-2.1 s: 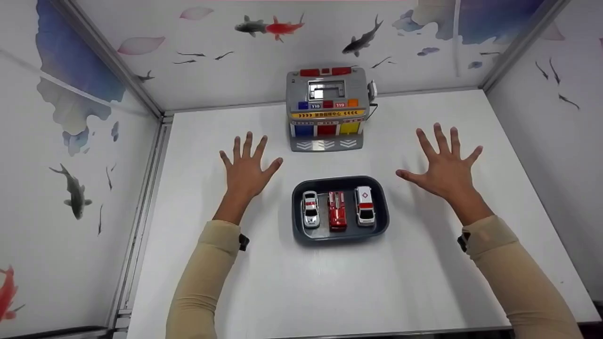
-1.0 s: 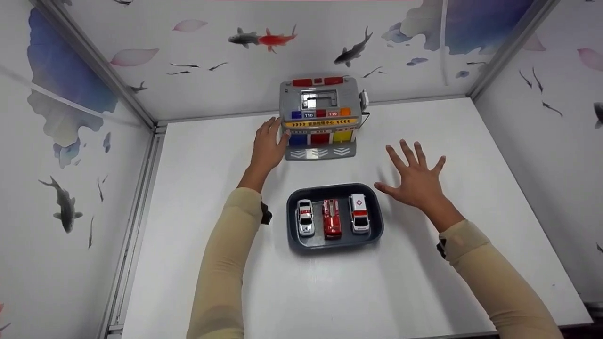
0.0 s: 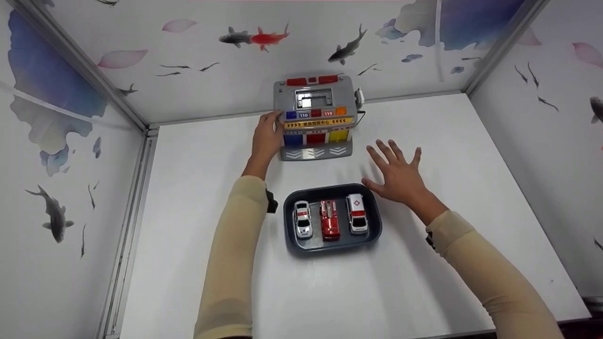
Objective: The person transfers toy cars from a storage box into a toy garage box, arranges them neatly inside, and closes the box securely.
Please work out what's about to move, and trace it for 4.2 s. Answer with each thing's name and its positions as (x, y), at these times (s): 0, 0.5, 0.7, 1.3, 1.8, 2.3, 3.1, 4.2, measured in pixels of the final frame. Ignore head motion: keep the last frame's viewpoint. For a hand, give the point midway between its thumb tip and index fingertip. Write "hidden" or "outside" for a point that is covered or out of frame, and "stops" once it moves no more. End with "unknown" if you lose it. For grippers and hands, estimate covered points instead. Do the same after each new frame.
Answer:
right hand: (369, 165) (360, 148) (356, 143) (352, 127) (347, 126) (355, 124) (352, 127) (352, 197)

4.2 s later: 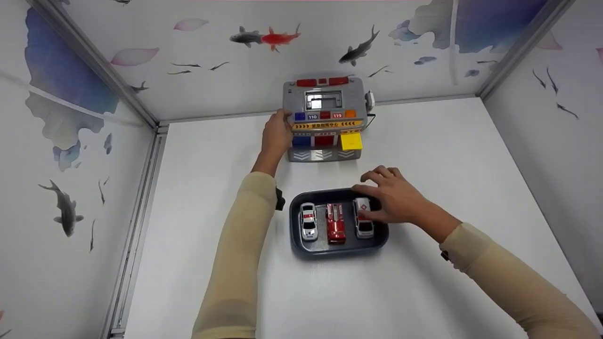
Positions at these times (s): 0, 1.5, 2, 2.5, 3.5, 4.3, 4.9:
white toy ambulance: (364, 218) (361, 213) (373, 182) (377, 166) (357, 166) (351, 161) (349, 158)
right hand: (359, 202) (356, 217) (366, 189) (370, 170) (353, 172) stops

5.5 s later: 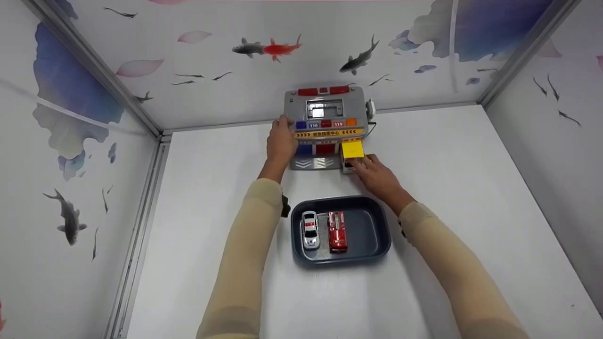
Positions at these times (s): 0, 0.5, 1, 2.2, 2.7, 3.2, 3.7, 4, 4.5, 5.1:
right hand: (355, 167) (356, 171) (355, 165) (371, 159) (356, 145) (350, 143) stops

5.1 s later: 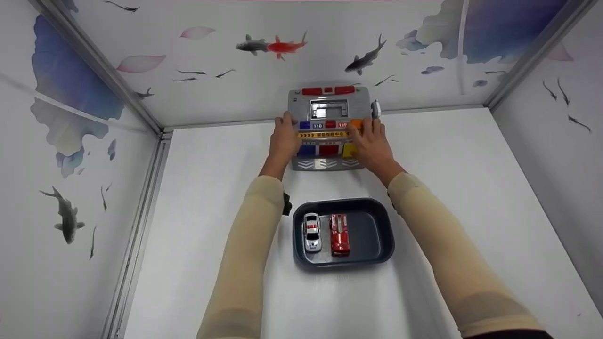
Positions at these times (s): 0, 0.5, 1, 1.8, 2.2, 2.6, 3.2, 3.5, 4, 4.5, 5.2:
right hand: (354, 140) (356, 135) (355, 137) (353, 144) (351, 142) (338, 142) (339, 143) (341, 142) (336, 172) (341, 235) (342, 240)

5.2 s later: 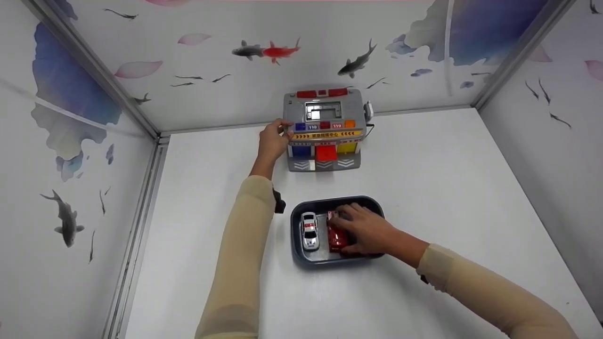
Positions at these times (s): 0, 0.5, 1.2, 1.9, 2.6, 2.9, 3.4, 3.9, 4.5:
red toy fire truck: (336, 232) (337, 232) (339, 222) (346, 186) (343, 174) (337, 177) (332, 177) (327, 172) (326, 170)
right hand: (339, 237) (337, 236) (342, 225) (349, 190) (346, 176) (340, 179) (335, 181) (332, 178) (331, 176)

